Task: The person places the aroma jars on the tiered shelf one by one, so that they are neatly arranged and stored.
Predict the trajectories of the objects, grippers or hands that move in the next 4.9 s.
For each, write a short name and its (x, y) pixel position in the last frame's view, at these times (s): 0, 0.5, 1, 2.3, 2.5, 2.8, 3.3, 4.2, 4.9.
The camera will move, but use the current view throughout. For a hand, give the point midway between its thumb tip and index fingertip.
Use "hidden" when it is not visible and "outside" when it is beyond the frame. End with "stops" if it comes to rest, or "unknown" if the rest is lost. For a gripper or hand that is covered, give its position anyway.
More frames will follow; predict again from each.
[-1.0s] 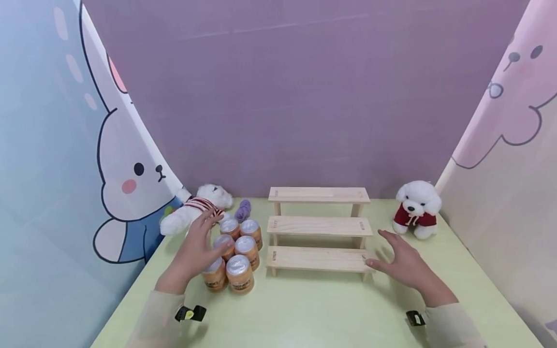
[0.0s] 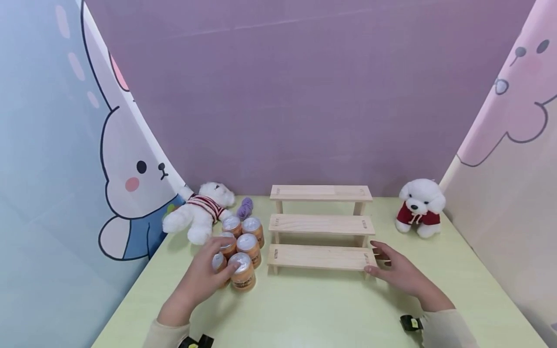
orange aroma jar with silver lid: (243, 272) (244, 272) (249, 274) (257, 275) (257, 275) (257, 275) (257, 276) (259, 270) (268, 237)
left hand: (235, 254) (241, 264) (248, 268) (256, 274) (256, 274) (256, 274) (257, 274) (258, 267) (266, 234)

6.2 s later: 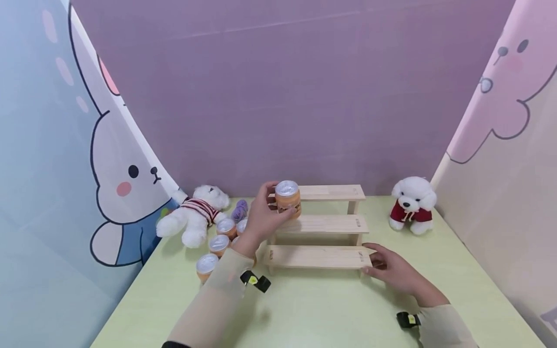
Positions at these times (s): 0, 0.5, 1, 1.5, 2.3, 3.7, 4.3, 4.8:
orange aroma jar with silver lid: (288, 199) (301, 189) (317, 186) (329, 182) (335, 180) stops
left hand: (287, 197) (300, 187) (317, 182) (328, 178) (333, 179) (331, 178) (323, 180) (313, 193)

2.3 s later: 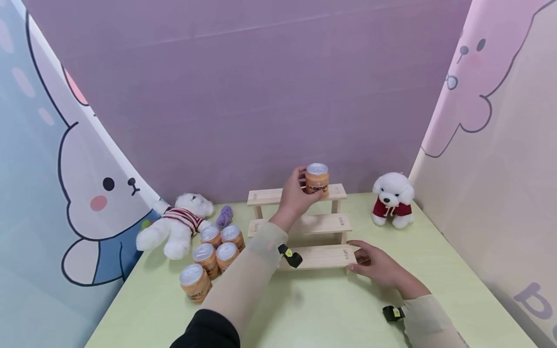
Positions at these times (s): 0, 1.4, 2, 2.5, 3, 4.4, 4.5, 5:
left hand: (315, 180) (313, 179) (306, 181) (296, 195) (287, 216) (212, 255) (207, 257) (195, 267)

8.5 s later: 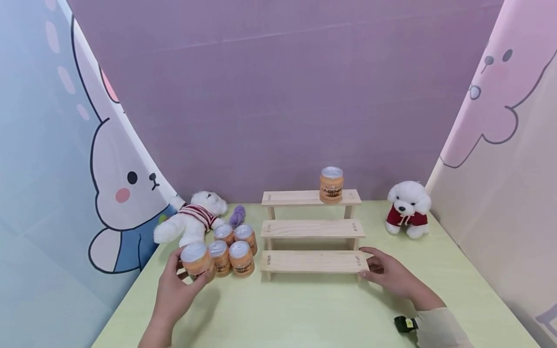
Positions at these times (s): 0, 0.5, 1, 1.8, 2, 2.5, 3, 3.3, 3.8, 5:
orange aroma jar with silver lid: (198, 262) (208, 240) (227, 223) (257, 204) (264, 198) (275, 189) (282, 188) stops
left hand: (199, 258) (209, 237) (227, 222) (257, 203) (263, 197) (274, 190) (280, 187) stops

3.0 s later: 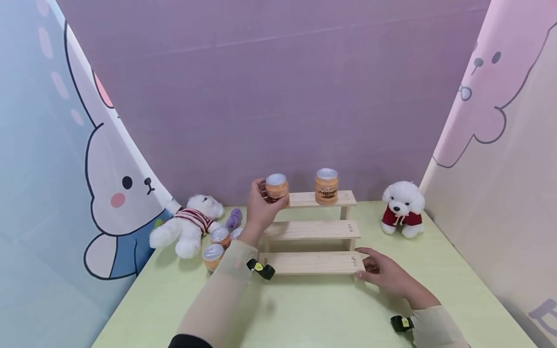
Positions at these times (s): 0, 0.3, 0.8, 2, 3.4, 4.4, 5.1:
left hand: (275, 189) (277, 189) (278, 191) (279, 190) (260, 216) (244, 247) (241, 257)

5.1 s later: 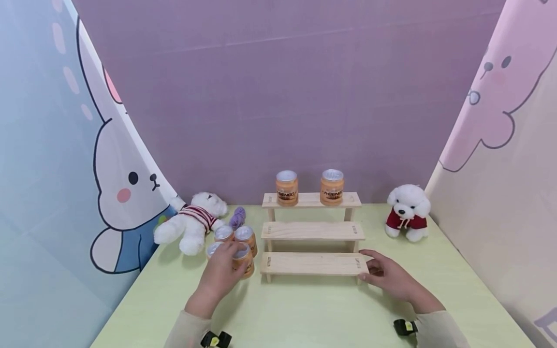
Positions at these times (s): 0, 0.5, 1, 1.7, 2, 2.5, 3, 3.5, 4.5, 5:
orange aroma jar with silver lid: (244, 261) (244, 266) (245, 268) (247, 271) (247, 271) (247, 270) (248, 271) (244, 264) (257, 243) (275, 232)
left hand: (245, 256) (245, 266) (246, 270) (246, 269) (245, 269) (246, 269) (248, 268) (244, 261) (258, 239) (274, 228)

